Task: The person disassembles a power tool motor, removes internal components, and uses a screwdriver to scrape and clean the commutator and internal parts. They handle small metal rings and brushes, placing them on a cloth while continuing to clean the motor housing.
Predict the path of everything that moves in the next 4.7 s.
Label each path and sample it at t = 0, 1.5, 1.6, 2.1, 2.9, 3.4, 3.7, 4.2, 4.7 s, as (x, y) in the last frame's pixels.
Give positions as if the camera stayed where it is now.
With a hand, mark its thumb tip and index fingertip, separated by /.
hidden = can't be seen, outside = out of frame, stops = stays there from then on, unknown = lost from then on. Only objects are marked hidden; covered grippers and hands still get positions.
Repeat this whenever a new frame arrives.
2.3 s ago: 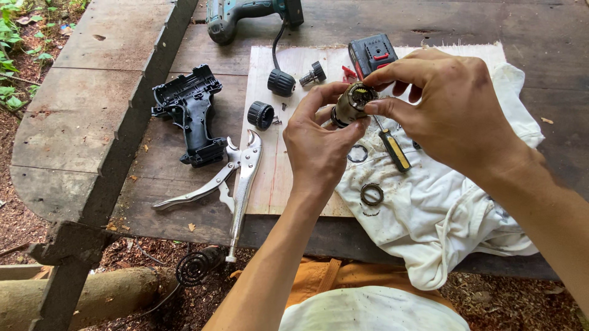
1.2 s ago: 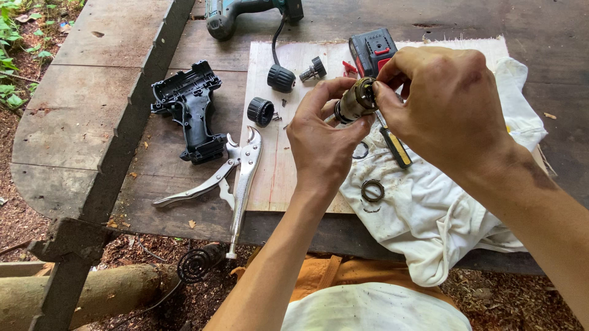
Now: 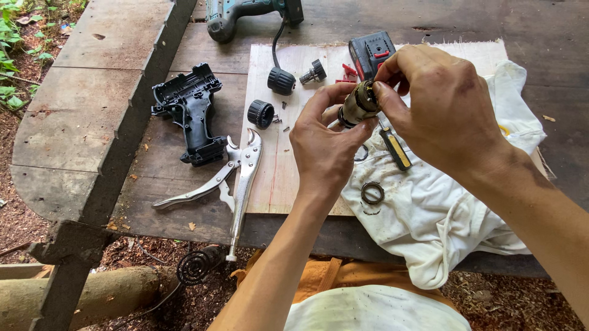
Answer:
right hand: (380, 86)/(389, 79) (380, 108)/(383, 75) (381, 107)/(379, 75) (380, 108)/(381, 73) (372, 103)/(400, 76) (369, 102)/(386, 76) (375, 106)/(388, 75) (373, 111)/(382, 96) (372, 107)/(384, 99)

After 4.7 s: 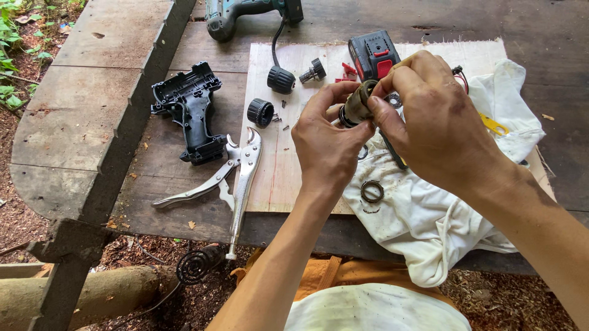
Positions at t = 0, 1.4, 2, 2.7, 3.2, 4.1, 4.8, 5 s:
greasy metal ring gear: (370, 94) (419, 71) (410, 73) (381, 94) (377, 93) stops
left hand: (374, 118)/(358, 85) (381, 118)/(360, 84) (382, 117)/(360, 84) (388, 116)/(366, 82) (386, 116)/(365, 82) (387, 115)/(365, 81) (386, 109)/(364, 78) (386, 110)/(363, 83)
right hand: (372, 104)/(384, 97) (423, 66)/(414, 54) (423, 70)/(414, 59) (392, 75)/(393, 70) (393, 76)/(389, 66) (392, 97)/(386, 88) (382, 106)/(382, 84) (382, 101)/(375, 81)

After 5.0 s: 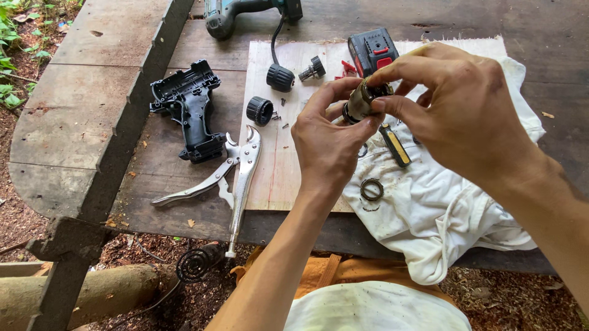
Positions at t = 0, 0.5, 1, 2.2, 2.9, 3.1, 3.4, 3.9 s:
cylindrical metal gearbox housing: (361, 102) (362, 103) (355, 89) (367, 92) (363, 89) (365, 90) (368, 92) (363, 90)
greasy metal ring gear: (374, 91) (374, 93) (365, 76) (379, 82) (376, 78) (378, 79) (382, 83) (372, 80)
left hand: (384, 108)/(362, 81) (382, 113)/(361, 82) (377, 99)/(355, 69) (388, 105)/(368, 70) (384, 98)/(365, 67) (386, 104)/(370, 68) (388, 101)/(368, 69) (385, 103)/(363, 72)
right hand: (381, 99)/(374, 79) (382, 100)/(374, 79) (377, 79)/(370, 71) (407, 81)/(400, 71) (385, 91)/(391, 75) (386, 95)/(391, 76) (388, 97)/(384, 62) (389, 83)/(378, 78)

